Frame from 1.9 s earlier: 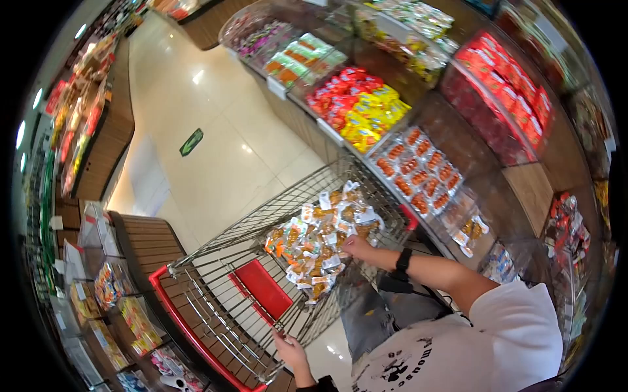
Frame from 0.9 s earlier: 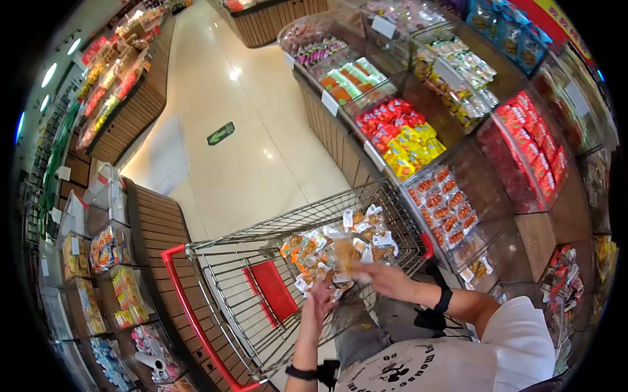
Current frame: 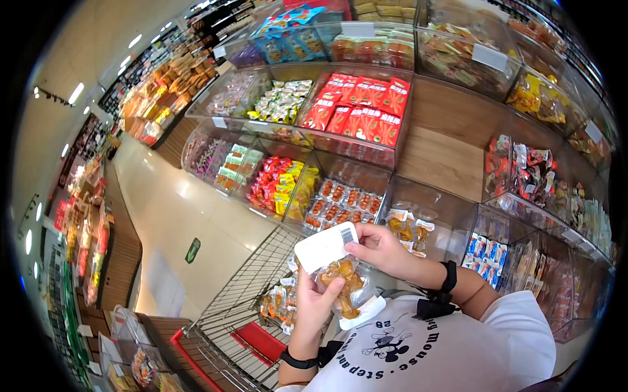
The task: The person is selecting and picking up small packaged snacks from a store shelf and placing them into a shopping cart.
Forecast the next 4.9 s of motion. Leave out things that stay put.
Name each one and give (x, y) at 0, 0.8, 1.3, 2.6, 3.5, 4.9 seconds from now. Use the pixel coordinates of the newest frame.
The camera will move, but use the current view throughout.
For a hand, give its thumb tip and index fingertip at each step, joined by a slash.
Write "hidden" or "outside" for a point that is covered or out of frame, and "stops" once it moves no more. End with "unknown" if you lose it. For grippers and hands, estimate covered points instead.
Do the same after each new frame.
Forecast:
clear drumstick snack packet: (341, 277) (429, 224) (439, 240) hidden hidden (439, 241)
clear drumstick snack packet: hidden hidden hidden hidden (279, 295) (358, 319)
left hand: (342, 278)/(321, 251) (373, 268)/(366, 246) (336, 302)/(327, 288) (278, 350)/(270, 346) (267, 337)/(257, 330) (317, 312)/(321, 310)
right hand: (347, 249)/(342, 244) (431, 242)/(428, 235) (435, 254)/(438, 250) (300, 275)/(300, 267) (285, 296)/(285, 295) (392, 332)/(389, 328)

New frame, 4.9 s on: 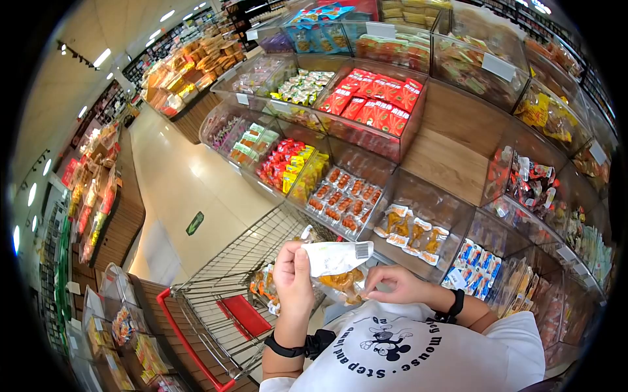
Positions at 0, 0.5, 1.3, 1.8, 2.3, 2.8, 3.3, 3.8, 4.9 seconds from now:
clear drumstick snack packet: (339, 274) (347, 271) (386, 245) stops
clear drumstick snack packet: hidden hidden hidden hidden hidden hidden (303, 263) (261, 276) (316, 243)
left hand: (301, 249)/(306, 250) (324, 235)/(328, 240) (312, 296)/(306, 293) (306, 295)/(300, 291) (262, 323)/(261, 320) (257, 331)/(257, 325) (255, 330)/(255, 326) (243, 305)/(244, 301) (271, 231)/(284, 234)
right hand: (372, 299)/(370, 294) (365, 282)/(348, 282) (392, 249)/(395, 250) (393, 250)/(403, 250) (388, 218)/(394, 227) (294, 250)/(297, 244) (310, 268)/(307, 258) (260, 266)/(259, 265) (333, 256)/(328, 237)

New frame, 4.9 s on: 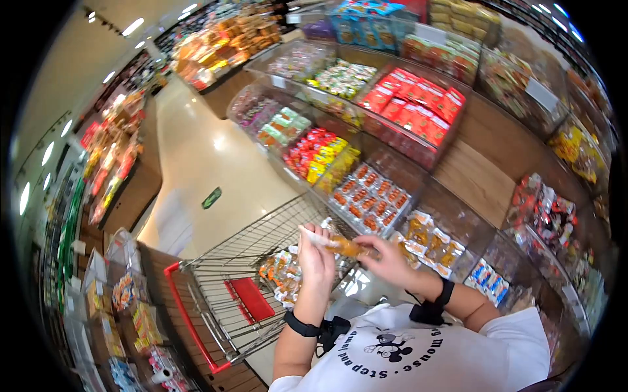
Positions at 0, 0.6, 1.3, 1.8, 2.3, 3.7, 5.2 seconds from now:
clear drumstick snack packet: (343, 246) (431, 271) (426, 270) hidden hidden hidden (446, 252)
clear drumstick snack packet: hidden hidden hidden hidden hidden (294, 278) (416, 223)
left hand: (299, 227)/(312, 232) (311, 288)/(315, 286) (287, 309)/(289, 309) (257, 315)/(255, 311) (261, 314)/(259, 310) (281, 264)/(280, 255) (353, 240)/(351, 238)
right hand: (359, 260)/(357, 241) (433, 271)/(437, 271) (437, 277)/(438, 277) (372, 244)/(379, 243) (294, 260)/(288, 253) (300, 249)/(293, 245) (412, 226)/(417, 226)

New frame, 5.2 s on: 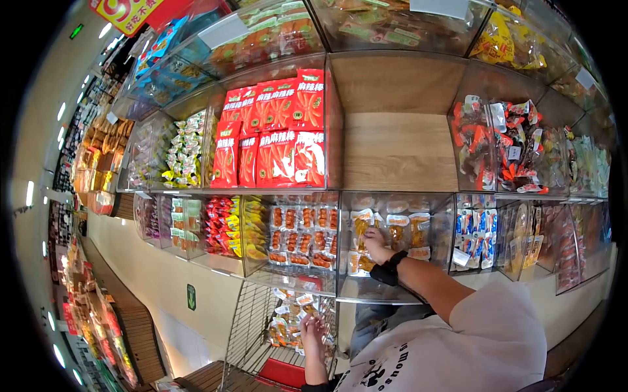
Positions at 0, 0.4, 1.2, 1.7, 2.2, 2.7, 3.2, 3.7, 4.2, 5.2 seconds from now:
left hand: (312, 321)/(310, 315) (306, 340)/(305, 336) (322, 368)/(320, 363) (301, 348)/(301, 343) (294, 337)/(295, 333) (298, 343)/(298, 339) (309, 350)/(308, 348) (312, 358)/(311, 354) (317, 362)/(315, 358) (313, 357)/(312, 353)
right hand: (362, 235)/(367, 230) (359, 234)/(363, 232) (354, 234)/(353, 232) (349, 234)/(357, 232) (352, 239)/(356, 238) (351, 253)/(352, 234) (356, 246)/(354, 232) (348, 254)/(360, 240) (351, 234)/(349, 235) (364, 239)/(371, 226)

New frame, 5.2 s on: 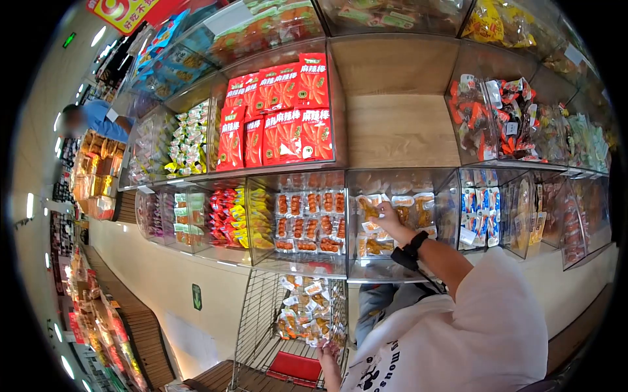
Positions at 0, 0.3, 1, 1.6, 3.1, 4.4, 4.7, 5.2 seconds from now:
clear drumstick snack packet: (371, 211) (377, 220) (377, 209) (369, 279) (366, 213) outside hidden hidden
left hand: (326, 345)/(324, 340) (328, 343)/(326, 338) (331, 347)/(331, 344) (366, 287)/(367, 280) (346, 348)/(343, 342) outside outside outside
right hand: (371, 219)/(378, 206) (391, 220)/(385, 207) (374, 204)/(374, 197) (378, 258)/(374, 252) (366, 213)/(373, 211) unknown

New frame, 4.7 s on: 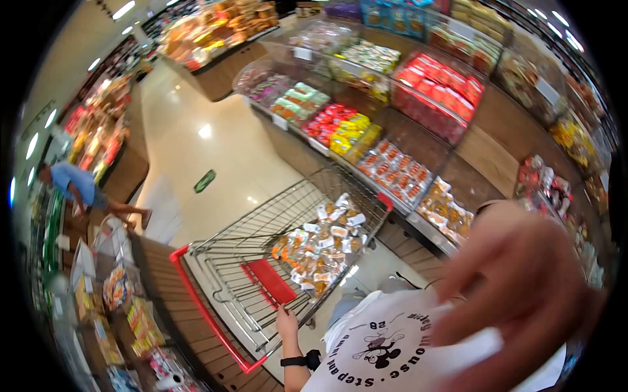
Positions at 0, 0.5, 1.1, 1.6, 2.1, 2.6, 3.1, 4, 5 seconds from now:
clear drumstick snack packet: hidden hidden hidden (295, 263) (262, 294) (242, 359) (270, 335) (369, 281) (465, 204)
left hand: (289, 312)/(284, 306) (288, 312)/(282, 308) (282, 309)/(279, 308) (286, 312)/(284, 313) (267, 309)/(270, 302) (248, 361)/(237, 347) (265, 371)/(244, 348) outside (453, 74)/(448, 41)
right hand: (495, 367)/(477, 368) (311, 206)/(304, 198) (312, 248)/(311, 245) (294, 261)/(297, 260) (274, 291)/(274, 287) (248, 348)/(236, 338) (249, 327)/(249, 337) (352, 265)/(355, 275) (473, 194)/(467, 195)

